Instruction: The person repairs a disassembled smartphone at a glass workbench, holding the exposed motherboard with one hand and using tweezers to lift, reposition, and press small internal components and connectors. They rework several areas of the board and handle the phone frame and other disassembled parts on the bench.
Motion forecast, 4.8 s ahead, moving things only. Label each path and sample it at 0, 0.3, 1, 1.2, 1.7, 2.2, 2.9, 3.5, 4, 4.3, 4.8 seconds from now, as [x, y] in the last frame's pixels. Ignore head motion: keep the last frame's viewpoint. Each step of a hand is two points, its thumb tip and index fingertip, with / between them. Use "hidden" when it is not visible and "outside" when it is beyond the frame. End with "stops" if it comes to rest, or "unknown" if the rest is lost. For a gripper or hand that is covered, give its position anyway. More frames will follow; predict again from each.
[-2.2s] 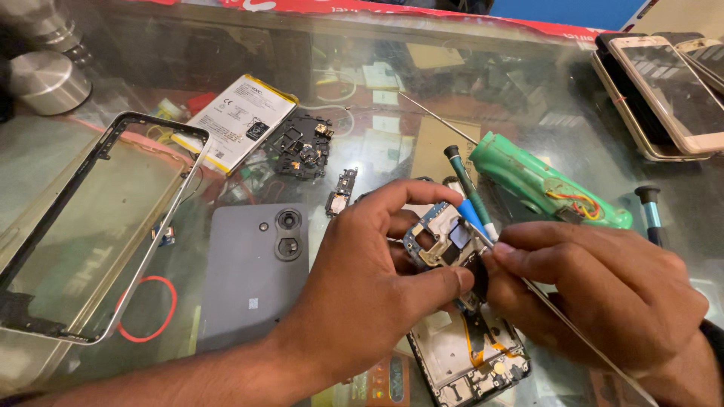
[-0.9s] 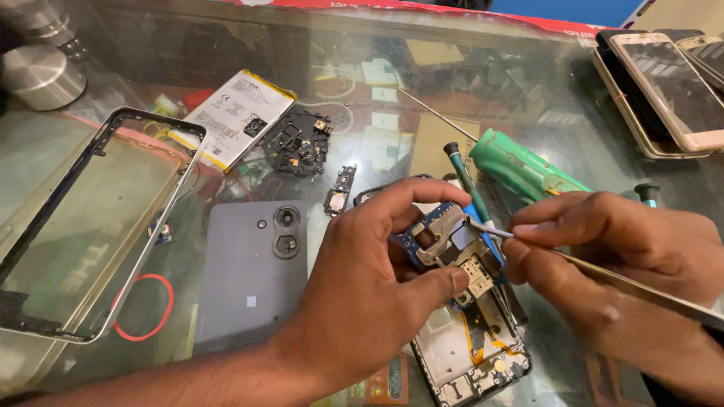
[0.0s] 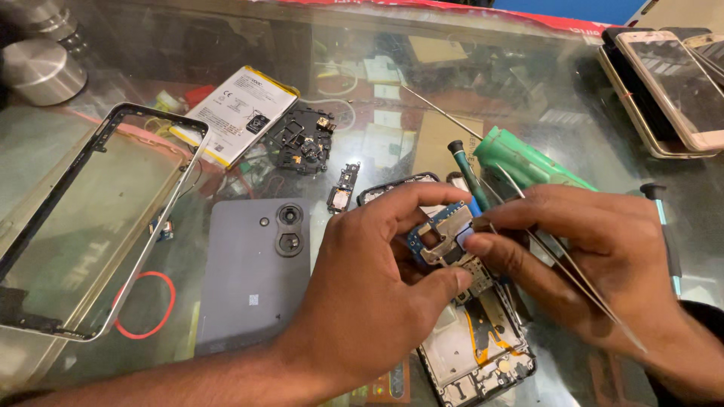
blue phone motherboard: [452, 243] [473, 247] [455, 234] [453, 238] [444, 237] [449, 248] [460, 242] [474, 254] [479, 282] [479, 259] [476, 262]
curved metal tweezers: [571, 269] [591, 267] [617, 228] [639, 219] [643, 227] [643, 228] [608, 275] [590, 294] [660, 243] [600, 302] [590, 302]
left hand: [464, 279]/[467, 202] [479, 267]/[471, 257] [462, 247]/[458, 234] [455, 251]/[453, 244] [448, 234]/[458, 241] [443, 213]/[466, 234] [470, 273]/[469, 196] [481, 284]/[477, 216] [480, 309]/[487, 255] [479, 291]/[483, 231] [482, 293]/[479, 232]
right hand: [494, 247]/[502, 224] [529, 233]/[527, 226] [537, 198]/[547, 194] [559, 184]/[555, 184] [545, 186]/[539, 178] [559, 176]/[536, 160] [545, 267]/[546, 224] [514, 287]/[519, 254] [558, 206]/[593, 183] [518, 281]/[543, 246] [510, 297]/[521, 271]

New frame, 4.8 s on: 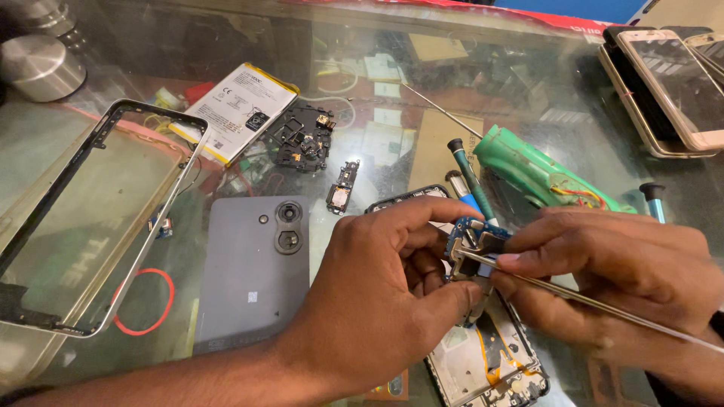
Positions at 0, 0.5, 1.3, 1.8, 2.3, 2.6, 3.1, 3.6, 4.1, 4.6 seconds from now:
blue phone motherboard: [475, 260] [462, 249] [468, 249] [451, 242] [449, 237] [451, 240] [452, 245] stops
curved metal tweezers: [588, 301] [626, 246] [590, 292] [611, 294] [573, 296] [574, 299] [631, 232] [576, 295] [581, 297] [598, 279]
left hand: [481, 291]/[478, 231] [475, 276]/[459, 219] [476, 287]/[469, 174] [472, 279]/[446, 217] [477, 272]/[440, 201] [472, 275]/[468, 189] [481, 282]/[466, 201] [478, 283]/[467, 198] [479, 282]/[471, 203] [475, 289]/[470, 208]
right hand: [509, 296]/[520, 270] [549, 225]/[567, 206] [494, 269]/[511, 253] [509, 226]/[543, 223] [481, 273]/[507, 243] [479, 276]/[500, 255] [534, 200]/[560, 189] [488, 272]/[503, 247] [489, 277]/[510, 241] [506, 260]/[522, 231]

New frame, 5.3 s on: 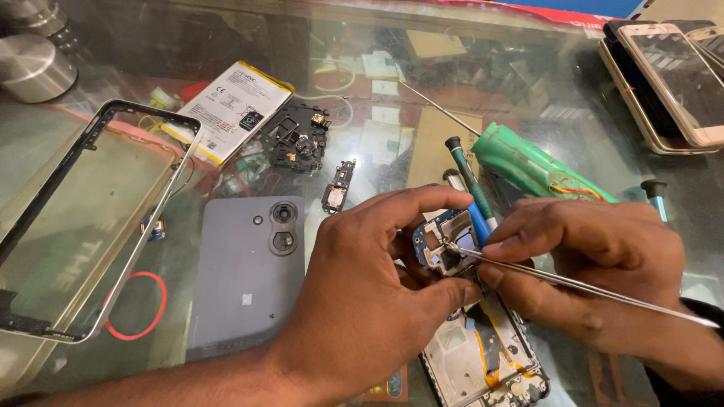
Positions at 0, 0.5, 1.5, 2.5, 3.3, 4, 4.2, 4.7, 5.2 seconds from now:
blue phone motherboard: [448, 245] [453, 247] [453, 245] [459, 242] [450, 232] [447, 232] [447, 225] stops
curved metal tweezers: [580, 286] [583, 304] [586, 288] [599, 282] [608, 255] [613, 227] [619, 245] [610, 272] [599, 275]
left hand: [479, 289]/[469, 207] [474, 289]/[470, 205] [475, 287]/[467, 206] [473, 276]/[469, 199] [455, 242]/[473, 182] [450, 235]/[458, 216] [452, 253]/[442, 190] [444, 256]/[446, 181] [433, 257]/[452, 183]
right hand: [488, 273]/[501, 254] [492, 267]/[524, 255] [497, 266]/[518, 232] [514, 241]/[542, 221] [527, 251]/[534, 225] [533, 222]/[549, 192] [535, 230]/[550, 197] [519, 255]/[528, 225] [518, 243]/[523, 214]

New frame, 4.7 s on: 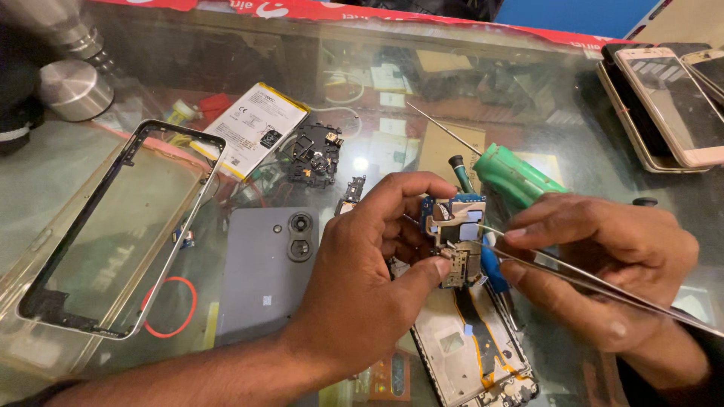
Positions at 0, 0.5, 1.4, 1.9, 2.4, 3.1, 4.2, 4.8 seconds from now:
blue phone motherboard: [454, 235] [454, 239] [454, 258] [455, 256] [447, 247] [447, 247] [450, 254] [450, 256]
curved metal tweezers: [600, 285] [591, 286] [584, 273] [587, 237] [591, 264] [587, 274] [589, 272] [583, 263]
left hand: [446, 266]/[449, 197] [436, 267]/[455, 199] [436, 270]/[467, 212] [429, 269]/[463, 210] [428, 265]/[475, 189] [435, 254]/[462, 213] [435, 262]/[466, 225] [436, 263]/[465, 225]
right hand: [516, 266]/[525, 239] [515, 255]/[521, 228] [490, 262]/[500, 236] [524, 248]/[522, 224] [508, 271]/[513, 234] [500, 277]/[508, 237] [510, 284]/[514, 255] [504, 275]/[512, 253]

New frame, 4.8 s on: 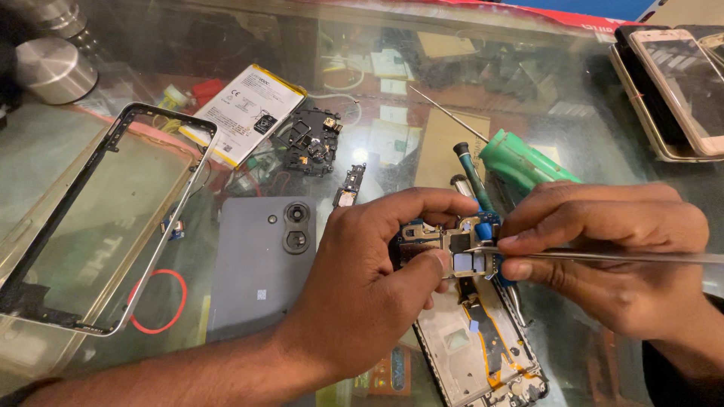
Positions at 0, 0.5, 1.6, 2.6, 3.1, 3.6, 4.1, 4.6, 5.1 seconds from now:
blue phone motherboard: [454, 248] [455, 244] [448, 243] [456, 242] [453, 234] [456, 241] [454, 245] [453, 246] [451, 231]
curved metal tweezers: [594, 256] [598, 257] [551, 292] [595, 255] [630, 253] [598, 260] [601, 270] [598, 272] [649, 236]
left hand: [439, 255]/[470, 215] [436, 251]/[467, 213] [435, 254]/[451, 220] [444, 252]/[460, 213] [445, 246]/[453, 191] [438, 226]/[462, 200] [447, 263]/[462, 211] [449, 251]/[461, 214] [445, 259]/[454, 171]
right hand: [510, 267]/[518, 244] [510, 259]/[526, 242] [483, 261]/[486, 233] [517, 203]/[520, 182] [529, 206]/[537, 192] [504, 215]/[503, 185] [500, 227]/[506, 193] [498, 232]/[503, 200] [576, 200]/[552, 162]

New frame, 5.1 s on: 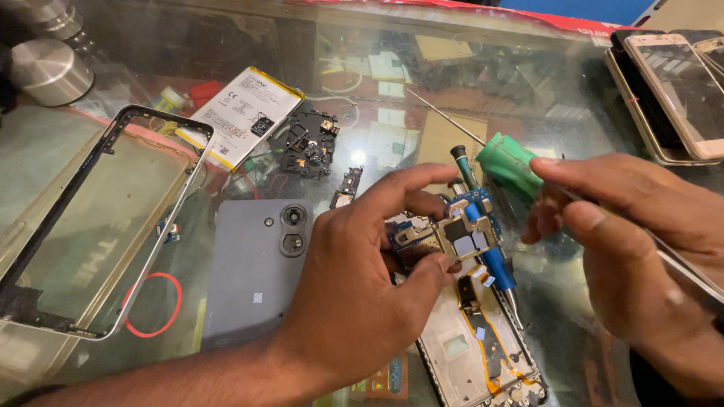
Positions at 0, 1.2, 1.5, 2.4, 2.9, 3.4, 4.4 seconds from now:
curved metal tweezers: [645, 240] [572, 286] [575, 289] [580, 288] [581, 284] [584, 279] [593, 270]
left hand: [442, 262]/[451, 174] [442, 271]/[476, 170] [444, 273]/[474, 171] [442, 272]/[480, 178] [444, 273]/[479, 176] [435, 272]/[485, 182] [453, 275]/[455, 174]
right hand: [573, 203]/[548, 165] [490, 269]/[495, 240] [489, 271]/[493, 248] [490, 274]/[495, 253] [494, 275]/[498, 251] [498, 275]/[497, 253] [512, 275]/[509, 238]

